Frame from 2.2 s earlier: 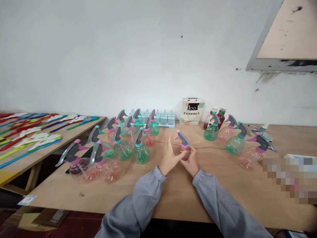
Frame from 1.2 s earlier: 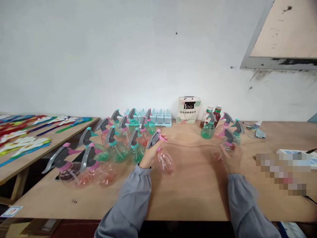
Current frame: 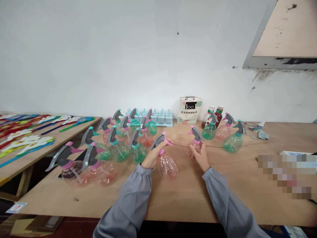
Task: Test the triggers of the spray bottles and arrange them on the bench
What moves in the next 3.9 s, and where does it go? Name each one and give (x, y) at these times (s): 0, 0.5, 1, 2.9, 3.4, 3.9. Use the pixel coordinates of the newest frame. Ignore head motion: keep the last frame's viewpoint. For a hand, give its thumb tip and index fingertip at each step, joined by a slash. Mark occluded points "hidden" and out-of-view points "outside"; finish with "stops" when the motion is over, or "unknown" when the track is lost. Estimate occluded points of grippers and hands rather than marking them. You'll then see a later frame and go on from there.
pink spray bottle with grey head: (166, 160) (166, 160) (167, 162) (125, 169) stops
pink spray bottle with grey head: (195, 146) (195, 147) (196, 148) (176, 160) (168, 160) (168, 158)
green spray bottle with grey head: (210, 130) (210, 130) (210, 130) (210, 130) (199, 137) (190, 144)
left hand: (166, 139)/(167, 145) (163, 136)/(165, 144) (166, 139)/(168, 148) (182, 149)/(173, 139) (172, 145)/(171, 139) (166, 145)/(166, 141)
right hand: (190, 146)/(196, 141) (190, 146)/(196, 141) (190, 146)/(196, 141) (174, 169)/(180, 150) unknown

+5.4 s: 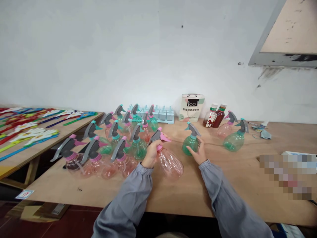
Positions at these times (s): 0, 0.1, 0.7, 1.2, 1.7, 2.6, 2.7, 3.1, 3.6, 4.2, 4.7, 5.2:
pink spray bottle with grey head: hidden hidden (165, 152) (167, 151) (171, 128) (173, 119) stops
green spray bottle with grey head: (191, 142) (191, 142) (191, 143) (191, 142) (191, 143) (188, 144) (184, 147) (172, 154) (171, 153) (171, 161) stops
green spray bottle with grey head: (235, 139) (235, 139) (235, 139) (235, 139) (235, 139) (235, 139) (235, 139) (235, 139) (207, 142) (195, 142) stops
right hand: (187, 147)/(196, 137) (187, 147)/(196, 137) (187, 147)/(196, 137) (187, 147)/(195, 137) (187, 147)/(195, 138) (181, 152)/(189, 141) (175, 157)/(183, 143) (229, 136)/(250, 136) (202, 144)/(212, 138) (190, 147)/(199, 138) stops

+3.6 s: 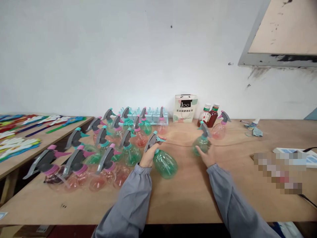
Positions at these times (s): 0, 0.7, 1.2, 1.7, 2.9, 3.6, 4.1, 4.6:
green spray bottle with grey head: (163, 160) (164, 167) (161, 166) (163, 165) (161, 136) stops
green spray bottle with grey head: (202, 143) (190, 144) (189, 144) (190, 144) (187, 147) (180, 157) (169, 167) (165, 170)
left hand: (162, 142)/(164, 139) (158, 148)/(160, 145) (156, 147)/(157, 144) (156, 146)/(159, 142) (168, 124)/(162, 118) (188, 154)/(177, 138) (176, 152)/(174, 144) (165, 146)/(167, 144)
right hand: (197, 146)/(207, 139) (185, 149)/(194, 139) (186, 150)/(194, 139) (185, 150)/(194, 139) (183, 151)/(192, 141) (173, 168)/(181, 153) (218, 124)/(231, 123) unknown

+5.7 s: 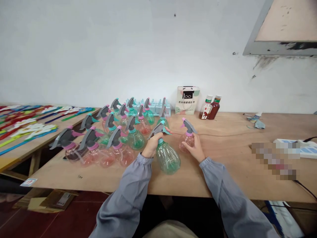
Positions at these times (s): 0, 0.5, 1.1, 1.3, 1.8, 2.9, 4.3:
green spray bottle with grey head: (166, 153) (165, 158) (163, 155) (161, 146) stops
left hand: (165, 135)/(167, 134) (165, 139)/(167, 139) (166, 139)/(170, 139) (164, 133)/(168, 128) (166, 130)/(162, 125) (164, 136)/(161, 126) (165, 136)/(161, 127)
right hand: (183, 142)/(189, 133) (183, 142)/(189, 132) (183, 143)/(189, 132) (183, 143)/(189, 133) (186, 138)/(194, 123) (185, 117)/(180, 114) (188, 121)/(187, 118)

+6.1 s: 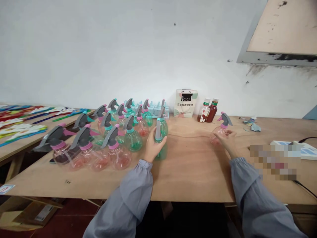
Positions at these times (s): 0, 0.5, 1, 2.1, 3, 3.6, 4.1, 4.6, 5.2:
green spray bottle with grey head: (162, 124) (162, 124) (162, 124) (164, 132) (166, 143) stops
green spray bottle with grey head: (160, 144) (171, 147) (176, 142) (193, 154) (191, 156) (190, 155) (191, 156) (190, 153) (228, 142)
pink spray bottle with grey head: (220, 132) (218, 122) stops
left hand: (166, 137)/(159, 129) (178, 146)/(171, 140) (179, 149)/(172, 136) (169, 133)/(161, 126) (172, 146)/(167, 134) (172, 146)/(167, 135) (172, 146)/(166, 136) (172, 146)/(166, 136) (172, 146)/(167, 132)
right hand: (214, 133)/(226, 130) (214, 123)/(224, 122) (203, 129)/(208, 120) (193, 133)/(191, 129) (193, 137)/(189, 132) (194, 137)/(192, 134) (194, 138)/(191, 133) (196, 135)/(195, 132) (223, 131)/(229, 129)

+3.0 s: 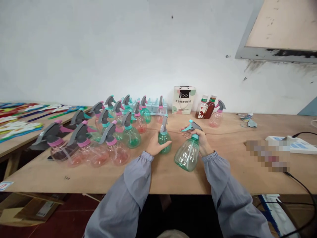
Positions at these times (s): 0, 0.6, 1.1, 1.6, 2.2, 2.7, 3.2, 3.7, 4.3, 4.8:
pink spray bottle with grey head: (161, 112) (161, 112) (161, 112) (161, 112) (161, 112) (161, 112) (161, 112) (161, 112) (165, 113) (159, 135)
green spray bottle with grey head: (164, 139) (164, 139) (164, 139) (164, 139) (164, 139) (165, 139) (165, 139) (181, 143) (190, 141) (181, 146)
green spray bottle with grey head: (189, 151) (188, 149) (188, 150) (188, 147) (225, 137) (226, 131) (228, 126) stops
left hand: (171, 141)/(165, 130) (171, 141)/(165, 131) (170, 141)/(165, 132) (170, 141)/(165, 132) (170, 141)/(165, 128) (170, 141)/(165, 128) (171, 142)/(165, 129) (178, 140)/(176, 131) (167, 110)/(164, 110) (164, 136)/(160, 131)
right hand: (191, 133)/(187, 128) (192, 132)/(190, 129) (192, 133)/(189, 129) (194, 130)/(193, 128) (221, 127)/(226, 125) unknown

